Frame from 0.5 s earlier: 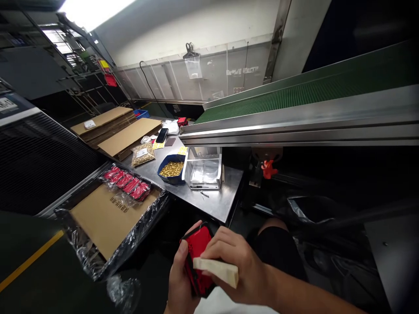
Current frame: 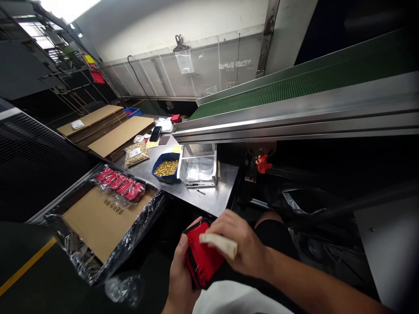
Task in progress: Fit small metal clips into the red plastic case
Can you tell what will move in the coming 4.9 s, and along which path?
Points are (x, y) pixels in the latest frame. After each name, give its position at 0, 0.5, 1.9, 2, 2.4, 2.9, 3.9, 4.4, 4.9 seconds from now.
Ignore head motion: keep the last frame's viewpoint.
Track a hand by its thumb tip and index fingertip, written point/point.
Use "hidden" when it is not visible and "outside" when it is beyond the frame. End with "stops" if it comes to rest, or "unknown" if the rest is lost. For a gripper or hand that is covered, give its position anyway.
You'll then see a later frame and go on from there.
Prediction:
red and black plastic case: (204, 254) (199, 254) (197, 261) (195, 259) (193, 254) (197, 265) (165, 281) (150, 288) (174, 278)
beige half-round scraper: (219, 243) (229, 217) (219, 197) stops
small metal nail clipper: (202, 192) (202, 192) (202, 192) (202, 192) (202, 192) (202, 192) (197, 192) (187, 198) (183, 236)
left hand: (186, 234)/(196, 221) (180, 230)/(193, 216) (186, 279)/(196, 226) (198, 282)/(197, 227) (212, 273)/(197, 227) (212, 281)/(199, 236) unknown
right hand: (211, 260)/(203, 250) (219, 224)/(217, 221) (217, 198)/(224, 188) (215, 199)/(219, 193) (199, 287)/(200, 234) (207, 282)/(201, 239) (197, 196)/(200, 191) (190, 201)/(191, 201) (191, 240)/(193, 225)

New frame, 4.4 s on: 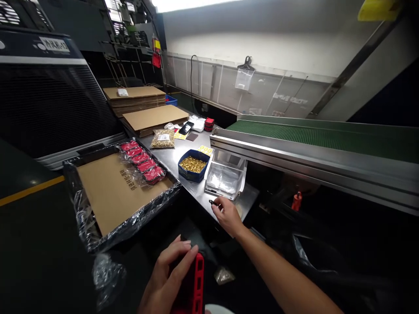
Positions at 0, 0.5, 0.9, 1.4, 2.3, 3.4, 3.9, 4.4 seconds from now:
red and black plastic case: (193, 286) (216, 286) (222, 290) (224, 294) (225, 298) hidden hidden hidden
small metal nail clipper: (214, 203) (247, 246) (250, 255) (258, 261) (254, 264) (246, 228) (244, 235) (229, 249)
left hand: (208, 303)/(195, 251) (221, 292)/(217, 252) (226, 296)/(222, 254) (224, 297)/(227, 258) (224, 297)/(232, 259) unknown
right hand: (215, 206)/(214, 207) (251, 253)/(245, 236) (253, 263)/(249, 249) (259, 271)/(255, 252) (255, 273)/(248, 259) (245, 233)/(246, 229) (243, 238)/(243, 239) (230, 255)/(227, 257)

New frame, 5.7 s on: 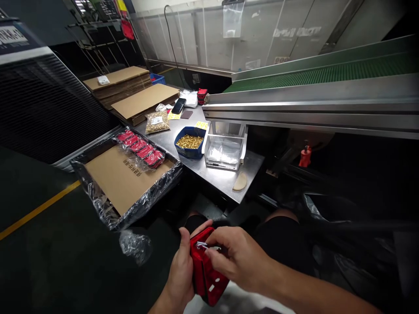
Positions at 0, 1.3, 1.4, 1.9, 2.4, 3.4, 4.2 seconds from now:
red and black plastic case: (208, 269) (214, 258) (219, 257) (235, 252) (238, 253) (234, 238) (231, 246)
small metal nail clipper: (204, 246) (217, 270) (225, 232) (233, 213) (230, 214) (248, 201) (255, 214)
left hand: (184, 226)/(207, 222) (197, 221)/(217, 223) (199, 224)/(208, 222) (237, 252)/(223, 227) (238, 256)/(229, 240) (227, 250)/(216, 233) (241, 275)/(224, 217)
right hand: (212, 253)/(208, 257) (223, 282)/(218, 264) (229, 243)/(225, 237) (238, 210)/(233, 223) (233, 208)/(230, 221) (254, 200)/(245, 210) (259, 220)/(244, 218)

